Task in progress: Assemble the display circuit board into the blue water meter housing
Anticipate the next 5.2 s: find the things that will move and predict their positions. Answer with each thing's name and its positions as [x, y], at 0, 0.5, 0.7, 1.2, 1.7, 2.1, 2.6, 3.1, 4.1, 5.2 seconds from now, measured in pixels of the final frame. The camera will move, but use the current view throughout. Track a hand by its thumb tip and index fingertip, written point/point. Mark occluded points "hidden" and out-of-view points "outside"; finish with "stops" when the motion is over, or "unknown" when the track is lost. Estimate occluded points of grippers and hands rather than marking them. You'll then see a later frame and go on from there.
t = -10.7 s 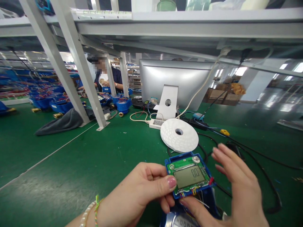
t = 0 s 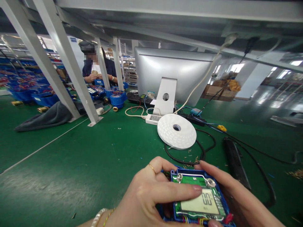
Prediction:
LCD circuit board in blue tray: [199, 199] [199, 200] [197, 195] [192, 184] [187, 178] [189, 183] [192, 185] [190, 180] [189, 181] [199, 190]
left hand: outside/[206, 194] outside/[205, 194] outside/[198, 190] [195, 209]/[195, 178] [188, 198]/[187, 172] [191, 209]/[191, 176] [194, 214]/[193, 179] [196, 204]/[191, 172] [194, 208]/[191, 177] [199, 222]/[186, 189]

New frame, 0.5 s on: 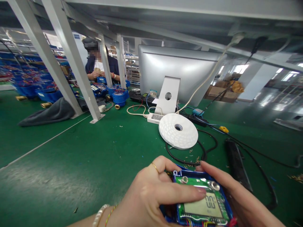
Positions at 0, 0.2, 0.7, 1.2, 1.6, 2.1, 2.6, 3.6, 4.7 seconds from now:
LCD circuit board in blue tray: [202, 201] [199, 195] [195, 184] [190, 178] [191, 183] [194, 186] [193, 180] [192, 181] [202, 191]
left hand: outside/[208, 195] outside/[202, 190] [198, 209]/[198, 178] [191, 197]/[191, 172] [194, 209]/[194, 176] [196, 214]/[196, 179] [199, 205]/[194, 172] [197, 208]/[194, 177] [201, 223]/[190, 189]

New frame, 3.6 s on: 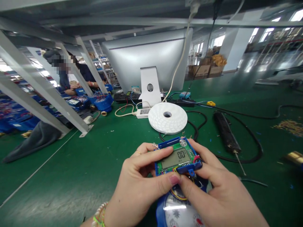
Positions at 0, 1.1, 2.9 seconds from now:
LCD circuit board in blue tray: [176, 157] [181, 162] [186, 151]
left hand: [179, 178]/[173, 152] [186, 189]/[169, 164] [150, 166]/[149, 180]
right hand: [180, 173]/[171, 165] [176, 183]/[169, 136] [181, 163]/[176, 136]

